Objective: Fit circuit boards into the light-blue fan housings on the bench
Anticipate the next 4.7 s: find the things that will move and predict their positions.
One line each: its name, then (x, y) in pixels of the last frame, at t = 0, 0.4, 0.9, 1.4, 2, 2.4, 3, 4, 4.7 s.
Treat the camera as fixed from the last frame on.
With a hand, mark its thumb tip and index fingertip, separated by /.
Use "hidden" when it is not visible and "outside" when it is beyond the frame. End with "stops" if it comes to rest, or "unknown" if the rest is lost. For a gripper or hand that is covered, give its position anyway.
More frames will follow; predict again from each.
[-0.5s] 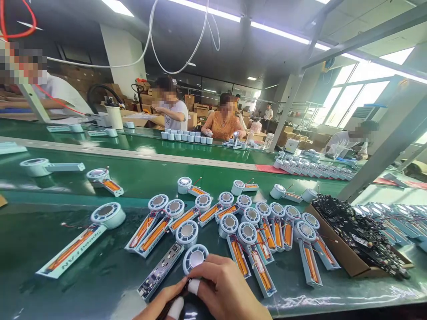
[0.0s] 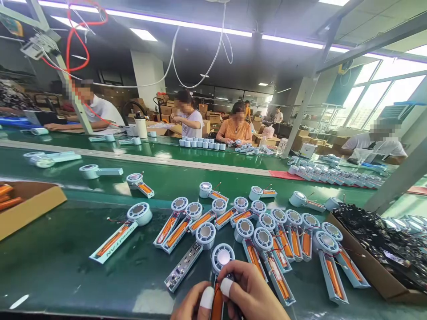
light-blue fan housing with orange battery: (220, 283) (210, 294) (219, 288) (216, 287) (217, 290) (221, 290) (224, 281) (223, 274) (225, 275)
narrow black circuit board: hidden (223, 309) (245, 315) (249, 303) outside (235, 306) (237, 297) (231, 295) (231, 301)
right hand: (216, 285)/(216, 285) (214, 315)/(214, 305) (233, 284)/(228, 279) (235, 290)/(235, 263) outside (229, 295)/outside (236, 295)/(235, 294) (235, 302)/(231, 272) outside/(229, 270)

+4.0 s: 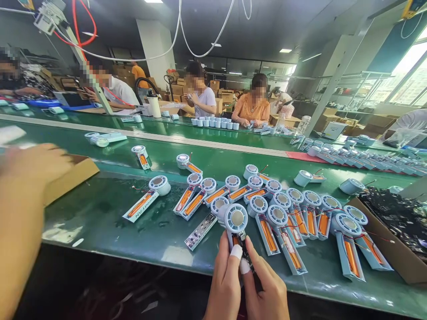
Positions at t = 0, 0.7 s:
right hand: (247, 264)/(244, 240) (252, 283)/(242, 238)

